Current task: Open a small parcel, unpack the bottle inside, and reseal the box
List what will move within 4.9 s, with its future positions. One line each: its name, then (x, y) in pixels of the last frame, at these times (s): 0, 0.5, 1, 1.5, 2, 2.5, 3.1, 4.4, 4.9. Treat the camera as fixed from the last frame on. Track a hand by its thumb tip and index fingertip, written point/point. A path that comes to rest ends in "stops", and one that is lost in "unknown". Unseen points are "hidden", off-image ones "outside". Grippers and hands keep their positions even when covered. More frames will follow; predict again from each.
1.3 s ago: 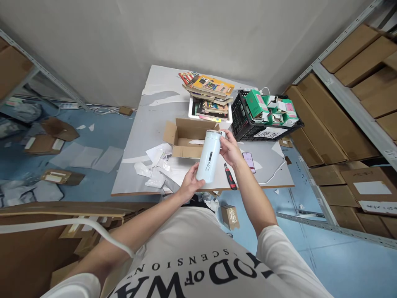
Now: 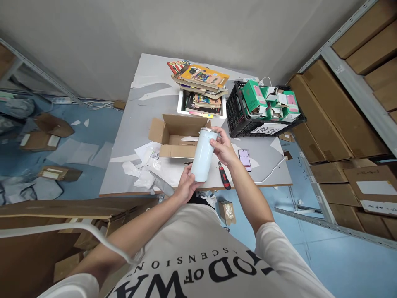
light blue bottle: (203, 155) (206, 162) (213, 165) (202, 162) (189, 171) (189, 171) hidden hidden hidden
small green product box: (188, 169) (188, 169) (188, 169) (188, 170) (188, 172) (187, 172) (187, 172) (253, 92) (258, 96)
left hand: (195, 172)/(196, 166) (193, 173)/(203, 173) (194, 173)/(206, 181) (197, 180)/(189, 162) (194, 180)/(189, 166) (191, 182)/(188, 167) (190, 181)/(194, 166) (155, 201)/(151, 200) (164, 162)/(159, 154)
right hand: (210, 140)/(212, 129) (218, 149)/(217, 135) (230, 152)/(229, 140) (214, 165)/(219, 151) (191, 178)/(189, 170) (194, 177)/(200, 159) (187, 184)/(180, 167) (263, 97)/(269, 95) (213, 150)/(217, 141)

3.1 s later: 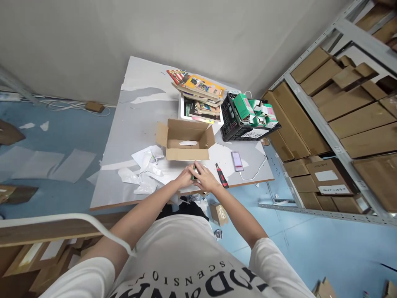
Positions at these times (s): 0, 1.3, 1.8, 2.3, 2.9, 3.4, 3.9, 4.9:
small green product box: (195, 173) (244, 105) (248, 107) stops
brown cardboard parcel box: (187, 140) (187, 140) (187, 140) (187, 143) (191, 160) (191, 161) (192, 161) (194, 167)
left hand: (198, 182)/(200, 168) (166, 204)/(159, 205) (170, 166)/(161, 158) (174, 162)/(169, 152) (171, 162)/(167, 160) (169, 165)/(167, 163) (175, 180)/(171, 174) (179, 170)/(177, 165)
right hand: (195, 185)/(189, 169) (253, 108)/(257, 107) (213, 152)/(215, 144) (202, 160)/(202, 149) (210, 160)/(209, 162) (212, 164)/(209, 165) (208, 179)/(208, 173) (218, 169)/(217, 169)

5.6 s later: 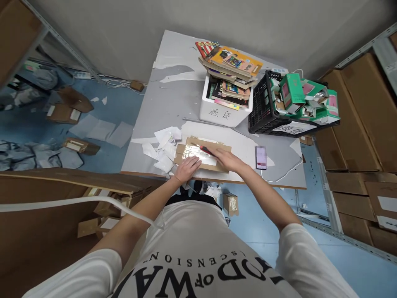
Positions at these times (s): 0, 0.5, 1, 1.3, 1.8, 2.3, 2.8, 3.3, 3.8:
red and black utility knife: (208, 151) (201, 152) (210, 155) (230, 160) (271, 164) (241, 165) stops
crumpled white wrapping paper: (163, 148) (163, 148) (163, 148) (163, 148) (163, 148) (163, 148) (163, 148) (163, 143) (166, 140)
left hand: (198, 169)/(202, 163) (198, 168)/(202, 164) (200, 170)/(204, 165) (201, 169)/(205, 165) (201, 170)/(206, 165) (199, 173)/(205, 165) (181, 191)/(182, 176) (163, 156)/(161, 150) (164, 149)/(155, 134)
right hand: (216, 159)/(208, 147) (212, 156)/(196, 151) (221, 159)/(207, 155) (243, 165)/(227, 160) (275, 174)/(271, 161) (243, 171)/(244, 168) (240, 174)/(246, 167) (238, 183)/(243, 176) (233, 183)/(236, 179)

